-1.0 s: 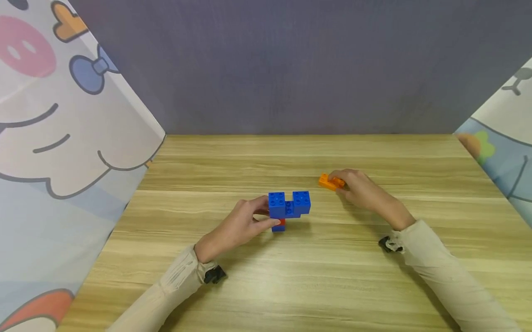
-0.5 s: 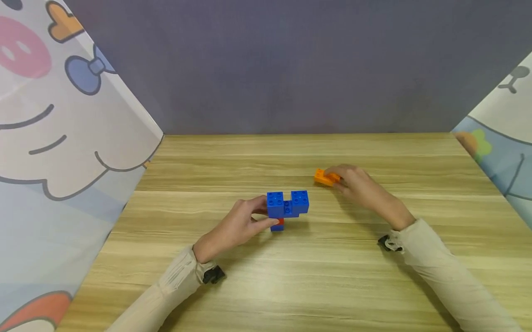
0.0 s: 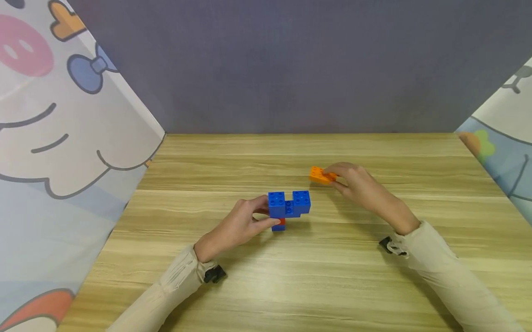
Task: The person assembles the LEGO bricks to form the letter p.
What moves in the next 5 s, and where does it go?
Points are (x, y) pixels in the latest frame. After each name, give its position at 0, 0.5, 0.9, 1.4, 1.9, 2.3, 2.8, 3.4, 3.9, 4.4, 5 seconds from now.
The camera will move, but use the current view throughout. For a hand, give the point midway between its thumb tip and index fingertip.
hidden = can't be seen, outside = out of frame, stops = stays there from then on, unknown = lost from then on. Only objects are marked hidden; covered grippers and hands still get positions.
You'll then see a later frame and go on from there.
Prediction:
orange flat LEGO brick: (322, 175) (317, 174) (313, 175) (306, 170) (291, 176) (285, 190) (284, 194) stops
right hand: (328, 180) (325, 179) (320, 181) (314, 176) (298, 184) (294, 199) (294, 204) stops

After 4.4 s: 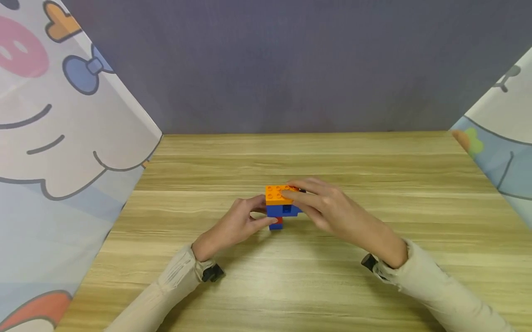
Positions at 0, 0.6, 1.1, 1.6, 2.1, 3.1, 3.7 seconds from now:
orange flat LEGO brick: (281, 195) (281, 195) (282, 193) (285, 186) (296, 162) (312, 174) (311, 180)
blue and red LEGO assembly: (281, 211) (281, 212) (282, 210) (286, 210) (296, 192) (309, 198) (308, 203)
left hand: (279, 214) (278, 218) (279, 218) (283, 217) (290, 203) (305, 213) (305, 215)
right hand: (289, 204) (288, 204) (287, 203) (292, 191) (316, 165) (328, 183) (327, 188)

